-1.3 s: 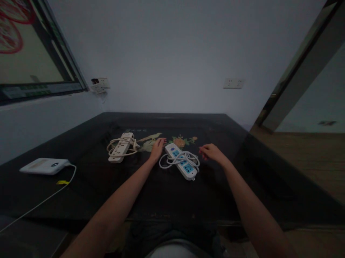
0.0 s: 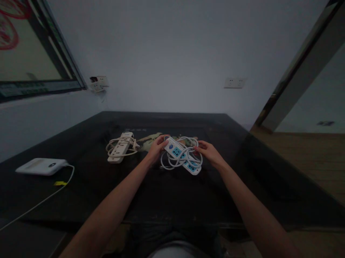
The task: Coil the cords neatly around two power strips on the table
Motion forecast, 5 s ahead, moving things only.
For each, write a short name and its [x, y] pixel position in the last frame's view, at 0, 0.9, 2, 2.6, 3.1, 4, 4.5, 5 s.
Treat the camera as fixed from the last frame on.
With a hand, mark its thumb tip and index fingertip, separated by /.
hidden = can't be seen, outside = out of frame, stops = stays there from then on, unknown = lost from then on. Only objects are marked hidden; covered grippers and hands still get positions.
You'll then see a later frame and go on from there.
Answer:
white power strip with blue sockets and cord: [183, 156] [183, 164] [180, 172] [181, 170] [182, 169] [188, 160] [191, 157] [193, 156]
left hand: [169, 142]/[169, 137] [171, 144]/[168, 150] [178, 155]/[182, 153] [169, 145]/[168, 144] [172, 146]/[173, 142] [174, 151]/[178, 151] [173, 149]/[170, 153] [165, 139]/[164, 142]
right hand: [193, 148]/[194, 144] [189, 156]/[189, 150] [185, 152]/[186, 154] [189, 152]/[190, 153] [189, 148]/[191, 148] [201, 142]/[202, 142] [206, 141]/[207, 142] [207, 142]/[208, 142]

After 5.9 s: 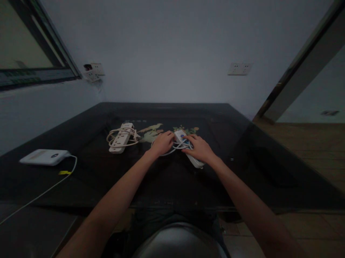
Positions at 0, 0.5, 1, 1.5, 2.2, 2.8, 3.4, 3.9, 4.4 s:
white power strip with blue sockets and cord: [189, 148] [191, 150] [193, 148] [194, 151] [191, 151] [192, 153] stops
left hand: [171, 141]/[176, 140] [173, 147]/[178, 144] [176, 146]/[179, 144] [172, 145]/[180, 139] [177, 139]/[176, 141] [168, 132]/[166, 130] [163, 129]/[167, 123] [140, 129]/[141, 126] unknown
right hand: [182, 151]/[182, 138] [174, 135]/[178, 129] [183, 132]/[186, 128] [187, 135]/[189, 132] [186, 133]/[188, 130] [183, 136]/[188, 134] [203, 133]/[199, 132] [191, 142]/[187, 140] [186, 151]/[184, 151]

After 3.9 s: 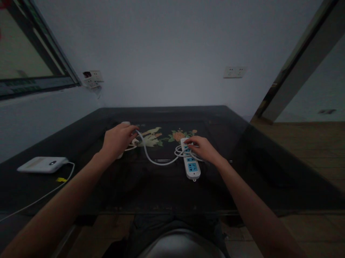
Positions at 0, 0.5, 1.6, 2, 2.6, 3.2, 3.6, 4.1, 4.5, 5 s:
right hand: [188, 145]/[184, 144] [183, 154]/[181, 155] [184, 147]/[185, 148] [185, 146]/[186, 146] [184, 146]/[185, 146] [183, 148]/[177, 150] [180, 152]/[178, 151] [192, 145]/[191, 144] [189, 149]/[187, 147] [182, 154]/[180, 155]

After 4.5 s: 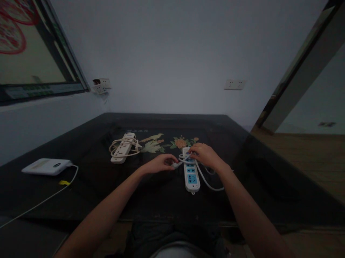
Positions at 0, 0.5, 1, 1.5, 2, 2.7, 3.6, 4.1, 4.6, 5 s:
white power strip with blue sockets and cord: [190, 169] [190, 169] [192, 171] [194, 171] [195, 171] [193, 171] [181, 172] stops
left hand: [175, 170]/[178, 164] [180, 170]/[183, 161] [180, 173]/[184, 162] [180, 172]/[180, 163] [180, 168]/[180, 160] [176, 166]/[178, 165] [166, 161]/[175, 158] [179, 166]/[183, 162] [180, 169]/[183, 161] [180, 168]/[186, 160]
right hand: [191, 157]/[189, 155] [185, 162]/[183, 162] [186, 162]/[185, 164] [188, 162]/[188, 163] [189, 157]/[189, 159] [214, 130]/[212, 132] [222, 143]/[221, 141] [204, 152]/[201, 148] [187, 174]/[177, 177] [185, 167]/[181, 167]

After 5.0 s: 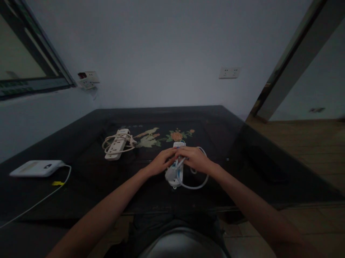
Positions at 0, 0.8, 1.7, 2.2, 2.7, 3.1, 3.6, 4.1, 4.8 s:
white power strip with blue sockets and cord: [177, 164] [176, 164] [176, 164] [171, 163] stops
left hand: [176, 160]/[181, 151] [174, 158]/[181, 152] [183, 153]/[188, 155] [177, 149]/[181, 153] [184, 155]/[190, 156] [182, 162]/[183, 162] [186, 155]/[186, 153] [186, 158]/[184, 155] [184, 163]/[184, 159]
right hand: [180, 159]/[176, 159] [210, 142]/[215, 144] [279, 65]/[282, 57] [338, 39]/[341, 41] [244, 102]/[245, 104] [200, 137]/[200, 139] [194, 144]/[194, 149] [192, 154]/[192, 158] [191, 155]/[193, 156]

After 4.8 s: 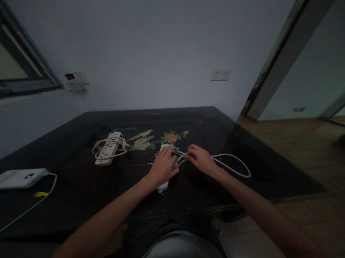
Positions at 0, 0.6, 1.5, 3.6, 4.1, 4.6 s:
left hand: [177, 165]/[177, 161] [167, 164]/[168, 158] [113, 141]/[114, 139] [68, 111]/[61, 103] unknown
right hand: [185, 156]/[187, 158] [193, 148]/[197, 153] [198, 148]/[198, 150] [173, 150]/[175, 148] [165, 127]/[167, 127] [175, 112]/[174, 113]

